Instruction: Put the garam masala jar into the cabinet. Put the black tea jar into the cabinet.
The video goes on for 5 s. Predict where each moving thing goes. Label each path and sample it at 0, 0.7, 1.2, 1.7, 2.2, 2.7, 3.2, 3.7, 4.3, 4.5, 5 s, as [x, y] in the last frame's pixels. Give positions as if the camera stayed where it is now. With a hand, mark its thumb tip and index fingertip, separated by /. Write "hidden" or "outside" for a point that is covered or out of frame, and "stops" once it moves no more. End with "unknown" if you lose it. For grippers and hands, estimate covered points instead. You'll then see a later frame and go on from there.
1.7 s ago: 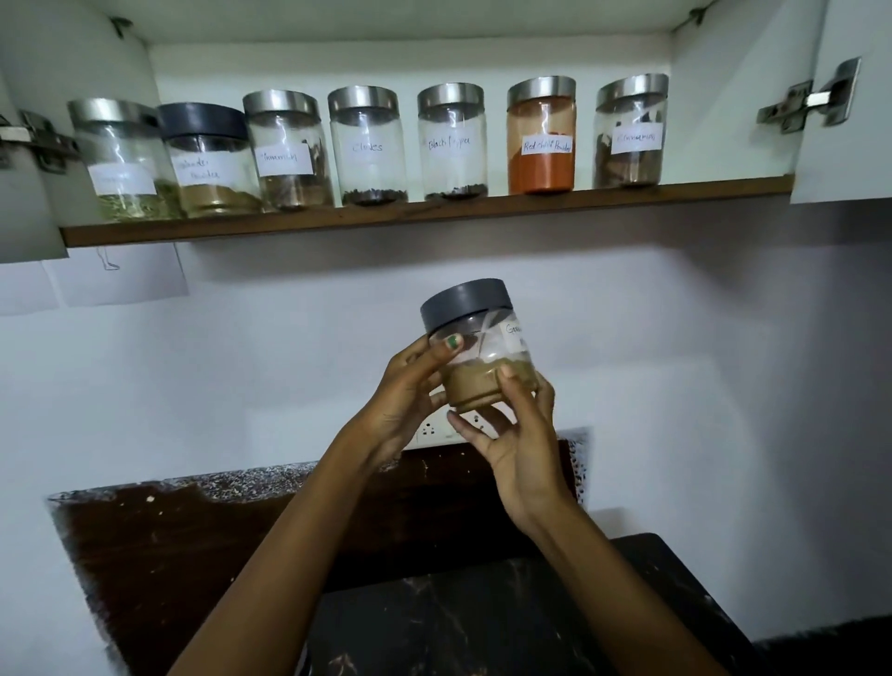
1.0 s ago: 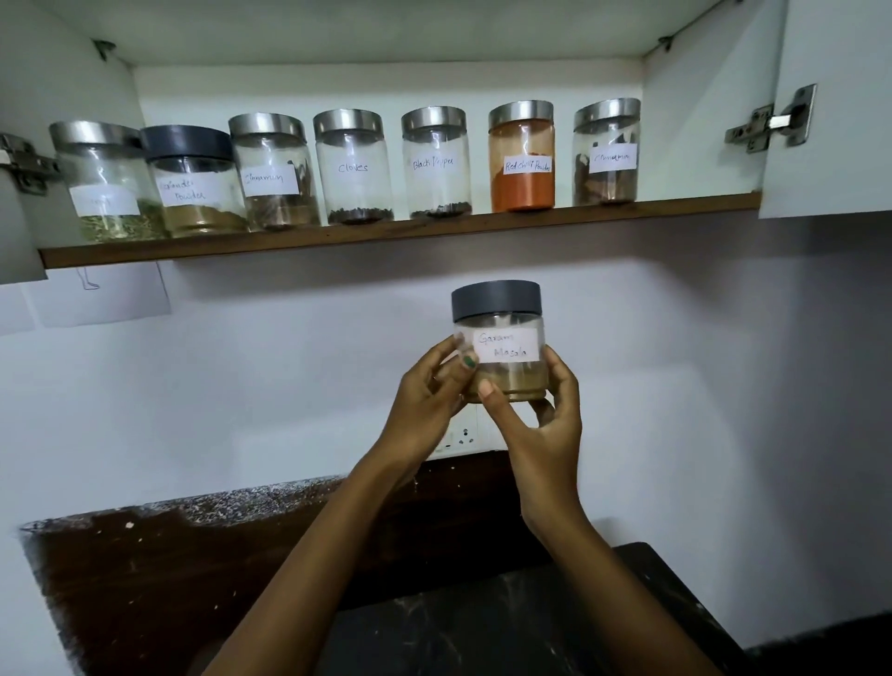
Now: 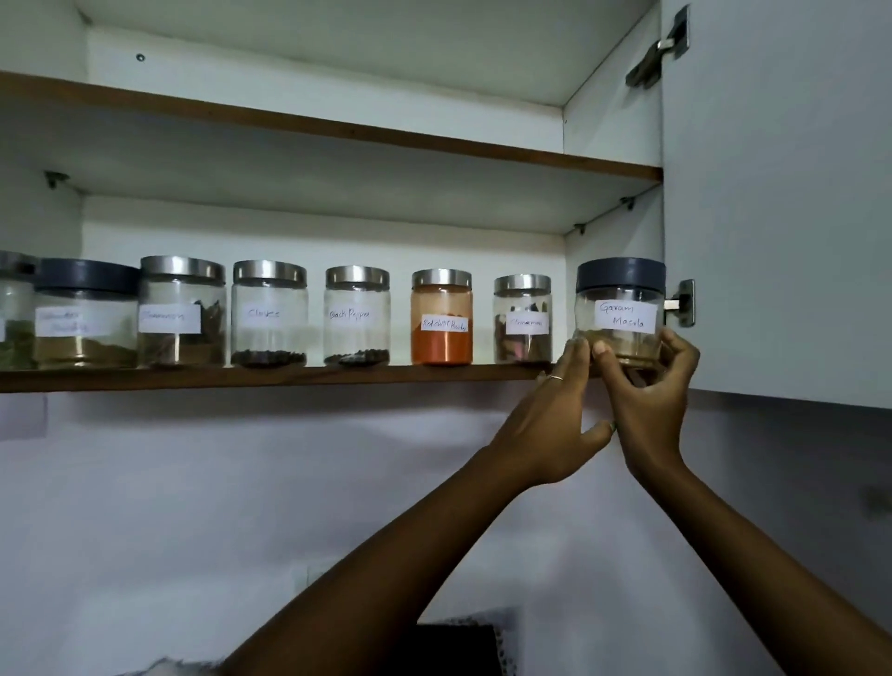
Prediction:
garam masala jar with grey lid: [619, 314] [579, 323] [571, 324] stops
grey-lidded jar of black spice: hidden hidden hidden hidden outside outside outside outside outside [358, 658] [358, 610]
left hand: [617, 415]/[585, 327] [588, 406]/[568, 336] [584, 410]/[566, 343] [515, 454]/[528, 421] outside outside outside outside outside/[338, 667] [370, 631]/[368, 625] [390, 609]/[393, 579]
right hand: [600, 348]/[655, 324] [568, 350]/[607, 329] [570, 353]/[600, 336] [535, 425]/[535, 409] outside outside outside outside outside/[380, 665] [436, 633]/[410, 641] [400, 602]/[414, 574]

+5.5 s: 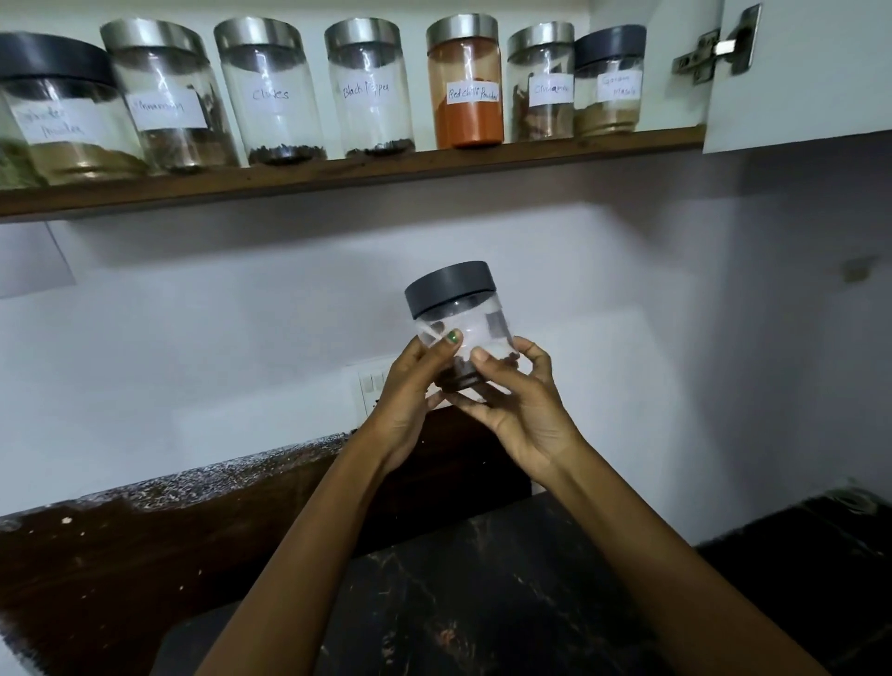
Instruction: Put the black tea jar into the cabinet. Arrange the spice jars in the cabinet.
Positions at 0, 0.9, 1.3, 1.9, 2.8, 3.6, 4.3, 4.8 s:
grey-lidded jar of black spice: [461, 325] [538, 300] [680, 148] [699, 75] [669, 87] [668, 81] [668, 81] hidden
fennel jar with steel lid: [14, 153] [14, 153] [14, 153] [14, 153] [14, 153] [14, 153] [14, 153] outside
left hand: [459, 337]/[471, 334] [499, 313]/[504, 293] [653, 235]/[623, 177] [672, 185]/[664, 108] [664, 191]/[662, 120] [637, 187]/[642, 147] [264, 103]/[276, 113] outside
right hand: [474, 356]/[495, 334] [511, 336]/[580, 291] [640, 181]/[718, 148] [669, 101]/[735, 66] [657, 106]/[716, 84] [668, 108]/[662, 107] [335, 88]/[313, 70] [47, 110]/[3, 54]

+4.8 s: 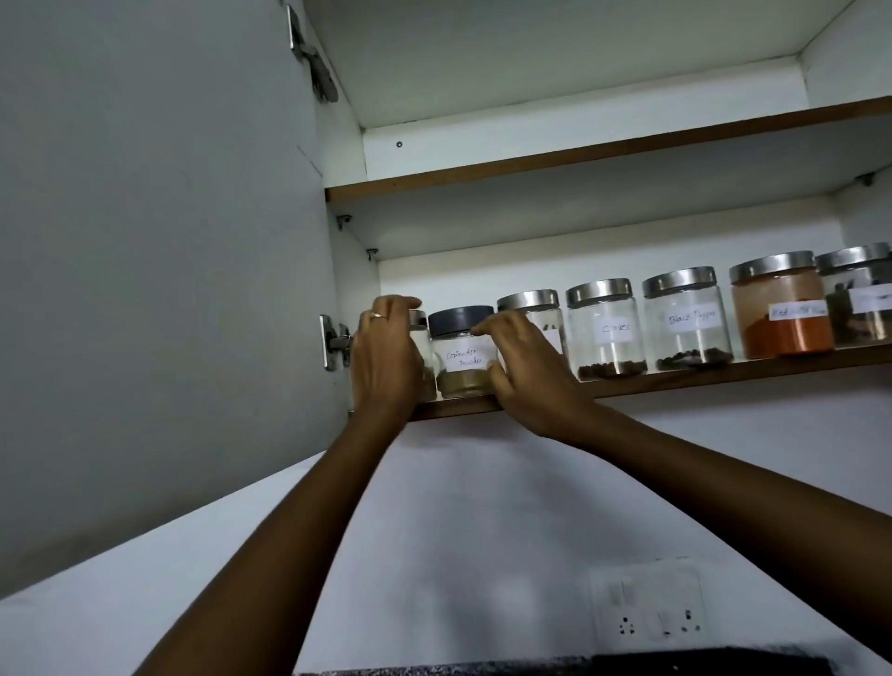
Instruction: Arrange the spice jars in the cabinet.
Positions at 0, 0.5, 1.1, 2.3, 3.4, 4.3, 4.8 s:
fennel jar with steel lid: [421, 357] [400, 360] [402, 363] [406, 370] [439, 374] stops
cinnamon jar with steel lid: [537, 323] [537, 323] [537, 323] [537, 323] [537, 323] [533, 340] [518, 346]
cloves jar with steel lid: [606, 329] [606, 329] [606, 329] [606, 329] [606, 329] [599, 333] [576, 338]
left hand: [391, 344]/[409, 299] [376, 333]/[403, 299] [385, 327]/[406, 309] [392, 353]/[407, 313] [492, 255]/[503, 258] [517, 293]/[532, 306] [504, 304]/[517, 310]
right hand: [495, 358]/[475, 326] [473, 338]/[439, 298] [458, 346]/[443, 323] [451, 358]/[432, 324] [504, 256]/[498, 260] [601, 282]/[580, 296] [562, 301]/[580, 311]

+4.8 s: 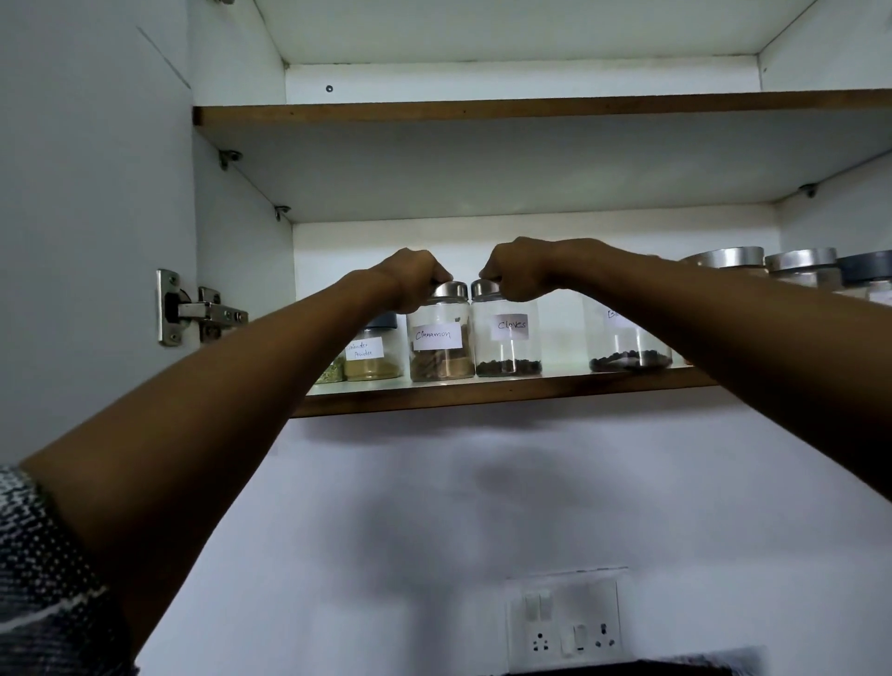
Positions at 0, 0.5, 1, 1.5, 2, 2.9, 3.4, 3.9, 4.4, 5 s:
cloves jar with steel lid: [506, 329] [485, 335] [474, 337] [472, 338] [476, 346] stops
black pepper jar with steel lid: [627, 334] [627, 334] [627, 334] [627, 334] [627, 334] [627, 334] [637, 315] [613, 320] [554, 328] [532, 333]
red chilli powder jar: [725, 262] [725, 262] [725, 262] [725, 262] [725, 262] [725, 262] [727, 309] [688, 316] [622, 326] [593, 334]
left hand: [427, 282]/[443, 292] [418, 291]/[432, 301] [418, 300]/[428, 302] [412, 302]/[429, 292] [463, 241]/[467, 241] [645, 206]/[636, 209] [634, 257]/[638, 264] [598, 267]/[609, 275] [520, 292]/[539, 291] [491, 313]/[524, 279]
right hand: [493, 283]/[512, 296] [478, 296]/[478, 302] [465, 306]/[465, 308] [468, 311]/[460, 306] [493, 250]/[483, 256] [734, 220]/[717, 224] [750, 254]/[705, 246] [716, 274]/[656, 262] [622, 303]/[589, 288] [575, 315]/[557, 299]

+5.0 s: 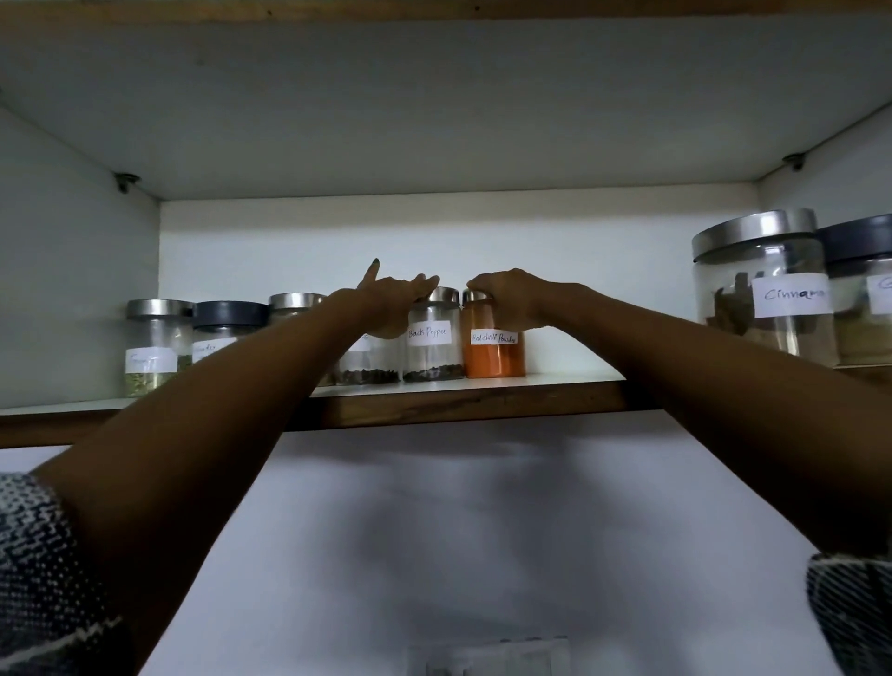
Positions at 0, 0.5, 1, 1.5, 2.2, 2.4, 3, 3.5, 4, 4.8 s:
garam masala jar with grey lid: [864, 290] [864, 290] [864, 290] outside [775, 309] [724, 318] [638, 330] [657, 347] stops
grey-lidded jar of black spice: outside outside outside outside outside outside outside outside outside [876, 303]
red chilli powder jar: [492, 336] [527, 329] stops
cinnamon jar with steel lid: [764, 287] [764, 287] [764, 287] [803, 290] [699, 309] [660, 317] [592, 328] [620, 308] stops
left hand: [383, 310]/[432, 269] [407, 305]/[435, 262] [664, 173]/[656, 162] [796, 205]/[798, 192] [637, 273]/[679, 242] [613, 294]/[638, 260] [547, 323]/[572, 278] [575, 302]/[580, 265] [872, 244]/[868, 202] [781, 279]/[827, 244]
right hand: [489, 313]/[473, 294] [493, 315]/[467, 274] [703, 134]/[683, 155] outside/[853, 230] [790, 274]/[756, 271] [735, 293]/[707, 281] [641, 315]/[624, 300] [667, 300]/[638, 278] outside outside/[880, 268]

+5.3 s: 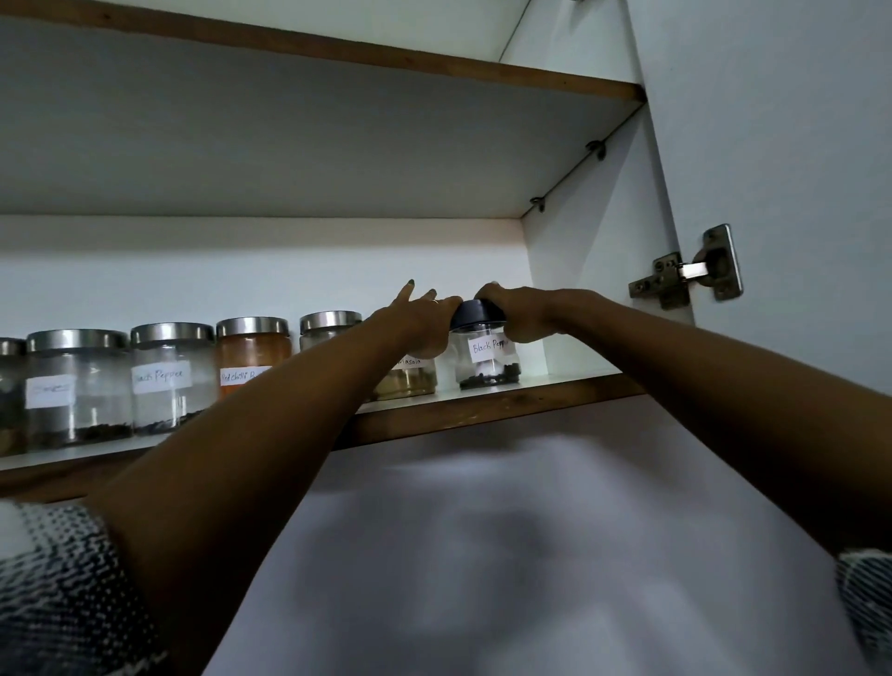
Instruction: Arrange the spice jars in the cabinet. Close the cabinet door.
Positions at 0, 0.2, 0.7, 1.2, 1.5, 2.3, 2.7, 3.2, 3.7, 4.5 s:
wooden cabinet door with white inside: [780, 181] [780, 181] [780, 181] [780, 181] [780, 181] [780, 181] [780, 181] outside outside outside
left hand: [423, 331]/[455, 296] [420, 328]/[443, 290] [426, 325]/[448, 289] [468, 311]/[486, 307] [481, 283]/[504, 285] unknown
right hand: [506, 335]/[482, 306] [496, 337]/[465, 305] [489, 342]/[461, 288] [535, 305]/[507, 297] [566, 296]/[513, 280] unknown

